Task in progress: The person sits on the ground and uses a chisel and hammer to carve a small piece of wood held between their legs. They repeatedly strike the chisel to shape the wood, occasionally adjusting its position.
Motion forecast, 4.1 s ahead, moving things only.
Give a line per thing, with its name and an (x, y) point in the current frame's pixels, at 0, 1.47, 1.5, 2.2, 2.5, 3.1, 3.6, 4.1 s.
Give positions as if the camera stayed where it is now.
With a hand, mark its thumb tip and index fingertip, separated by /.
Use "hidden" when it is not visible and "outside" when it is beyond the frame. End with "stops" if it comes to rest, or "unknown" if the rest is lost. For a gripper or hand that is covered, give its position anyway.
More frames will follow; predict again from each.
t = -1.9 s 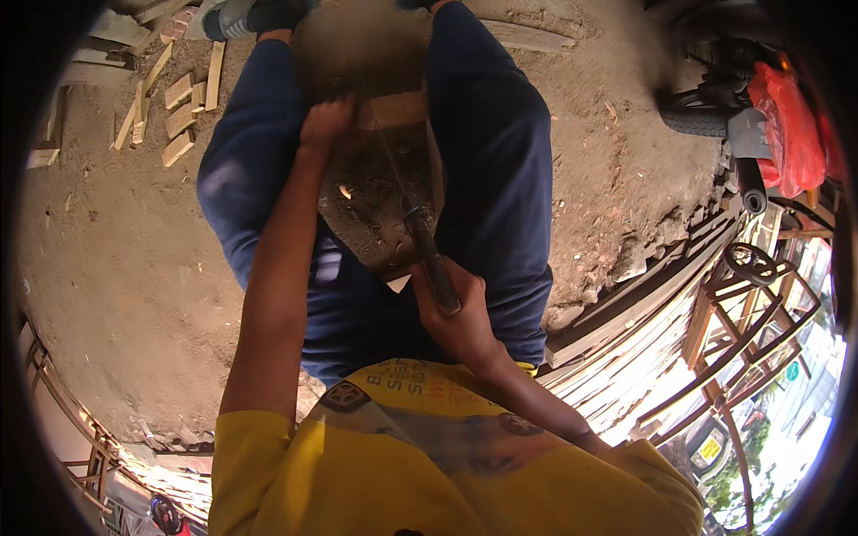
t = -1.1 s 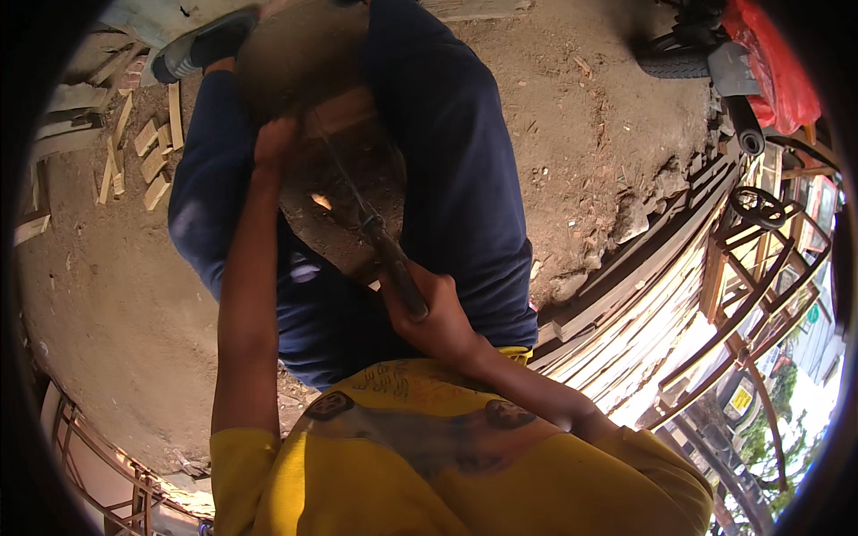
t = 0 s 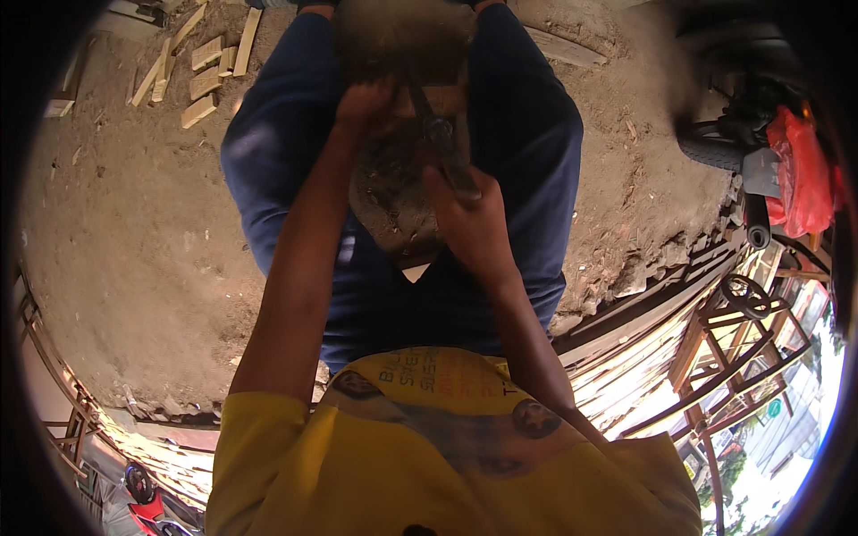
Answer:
hand saw with dark handle: (438, 133) (440, 139) (436, 132) (464, 188) (472, 204) (457, 172) (445, 142) (448, 165)
left hand: (389, 117)/(391, 79) (384, 103)/(393, 80) (384, 101)/(393, 78) (388, 96)/(392, 80) (384, 97)/(388, 83) (389, 97)/(393, 85) (384, 91)/(390, 75) (378, 97)/(379, 85)
right hand: (429, 172)/(429, 181) (444, 205)/(440, 204) (436, 181)/(432, 181) (464, 231)/(459, 238) (469, 251)/(466, 256) (454, 219)/(452, 231) (445, 197)/(443, 201) (441, 208)/(442, 215)

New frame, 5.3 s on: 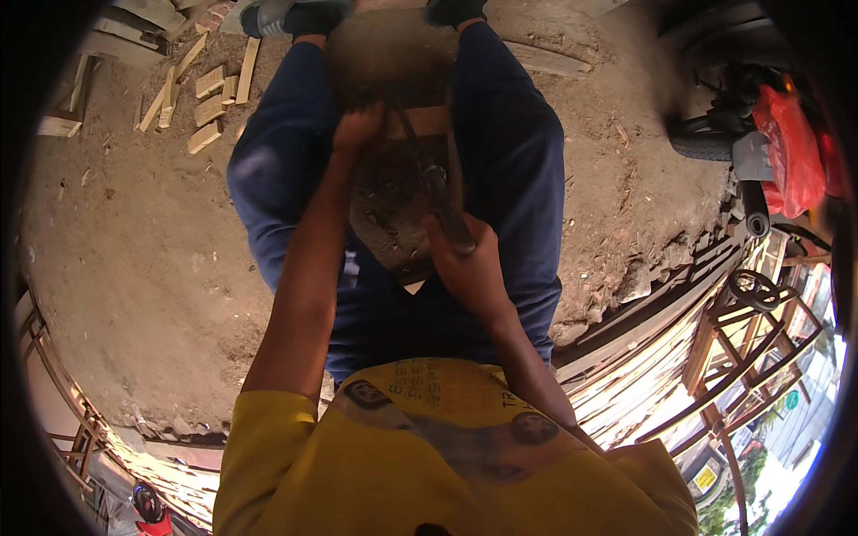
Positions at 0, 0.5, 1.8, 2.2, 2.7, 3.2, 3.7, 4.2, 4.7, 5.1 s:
hand saw with dark handle: (434, 177) (472, 227) (456, 194) (443, 195) (426, 163) (427, 165) (443, 220) (438, 194) (418, 131) (419, 133)
right hand: (429, 217)/(430, 225) (467, 259)/(465, 267) (455, 234)/(453, 245) (440, 224)/(440, 226) (428, 217)/(427, 218) (432, 213)/(431, 218) (436, 245)/(437, 257) (434, 230)/(437, 238) (418, 191)/(423, 207) (418, 190)/(418, 195)

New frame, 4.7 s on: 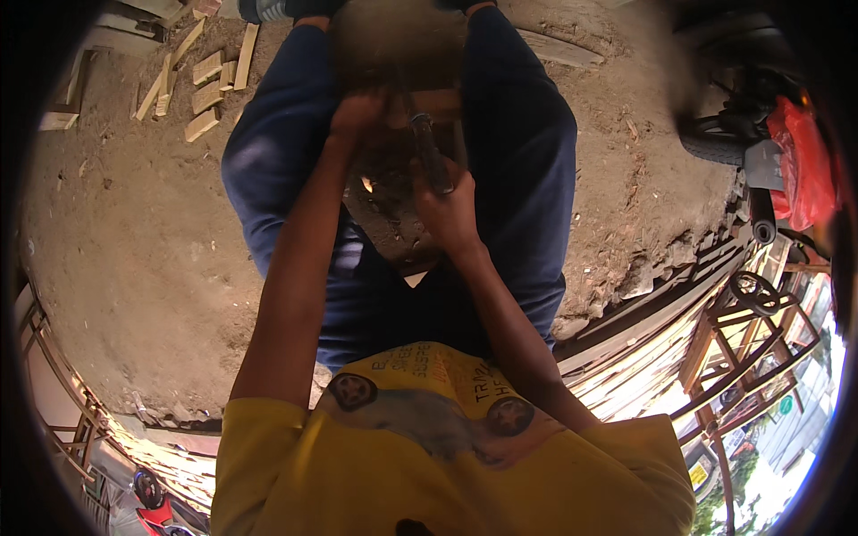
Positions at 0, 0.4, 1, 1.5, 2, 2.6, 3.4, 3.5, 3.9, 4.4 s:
hand saw with dark handle: (420, 123) (421, 126) (453, 230) (431, 157) (415, 113) (452, 214) (448, 220) (428, 147) (428, 144) (415, 117)
left hand: (377, 109)/(383, 90) (380, 124)/(380, 91) (382, 127)/(380, 89) (380, 123)/(383, 91) (381, 123)/(379, 97) (384, 134)/(381, 91) stops
right hand: (419, 186)/(424, 202) (419, 184)/(419, 190) (446, 245)/(445, 253) (431, 210)/(430, 221) (420, 179)/(420, 188) (442, 248)/(439, 249) (441, 245)/(440, 247) (427, 210)/(425, 212) (424, 206)/(425, 216) (420, 190)/(420, 202)

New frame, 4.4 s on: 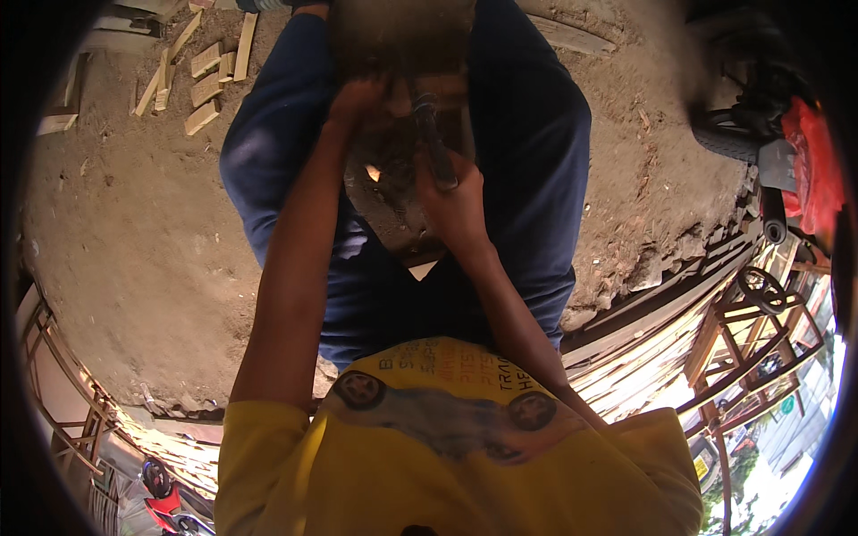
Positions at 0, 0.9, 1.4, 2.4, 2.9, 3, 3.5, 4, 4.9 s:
hand saw with dark handle: (424, 107) (449, 185) (454, 196) (425, 110) (444, 153) (456, 213) (448, 152) (431, 118) (439, 154)
left hand: (389, 118)/(385, 81) (400, 123)/(385, 83) (397, 118)/(388, 79) (404, 119)/(387, 83) stops
right hand: (428, 183)/(428, 195) (444, 219)/(443, 222) (443, 232)/(444, 240) (427, 180)/(425, 182) (437, 197)/(435, 201) (452, 243)/(448, 239) (441, 210)/(441, 217) (427, 184)/(427, 194) (432, 196)/(433, 202)

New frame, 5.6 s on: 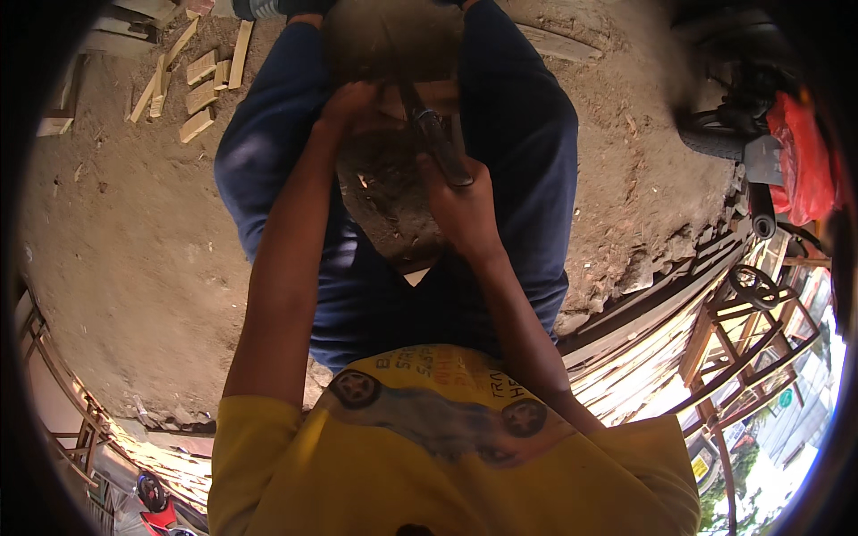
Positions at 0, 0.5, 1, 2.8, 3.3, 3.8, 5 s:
hand saw with dark handle: (425, 121) (435, 153) (454, 217) (429, 146) (455, 219) (433, 153) (426, 136)
left hand: (402, 132)/(381, 86) (396, 130)/(376, 91) (396, 126)/(376, 87) (393, 141)/(376, 103) (396, 131)/(377, 91) (396, 132)/(376, 91) (398, 130)/(383, 87)
right hand: (430, 180)/(430, 192) (427, 194)/(426, 205) (445, 242)/(446, 245) (425, 194)/(421, 197) (445, 243)/(447, 254) (433, 211)/(434, 224) (429, 198)/(428, 211)

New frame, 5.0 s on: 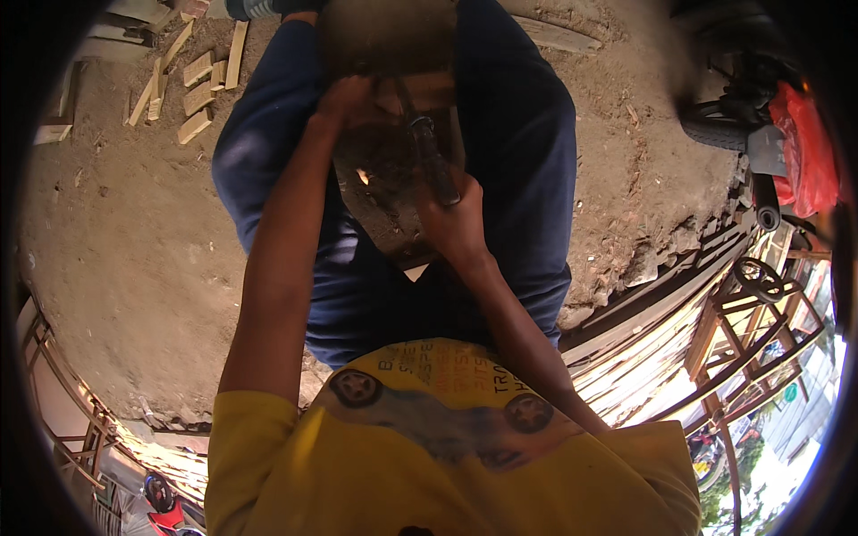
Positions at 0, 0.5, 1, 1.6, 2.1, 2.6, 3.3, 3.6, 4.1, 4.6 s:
hand saw with dark handle: (420, 129) (426, 152) (446, 187) (423, 140) (449, 221) (462, 205) (436, 199) (425, 137) (441, 186) (408, 115)
left hand: (394, 125)/(377, 82) (389, 124)/(375, 86) (390, 122)/(375, 78) (361, 109)/(359, 80) (367, 119)/(364, 82) (367, 118)/(366, 80) (367, 120)/(368, 83) stops
right hand: (424, 191)/(424, 204) (421, 202)/(422, 206) (440, 225)/(442, 233) (423, 205)/(426, 212) (439, 249)/(443, 260) (462, 249)/(465, 258) (431, 232)/(432, 238) (420, 183)/(422, 191) (429, 210)/(431, 222) (412, 172)/(413, 180)

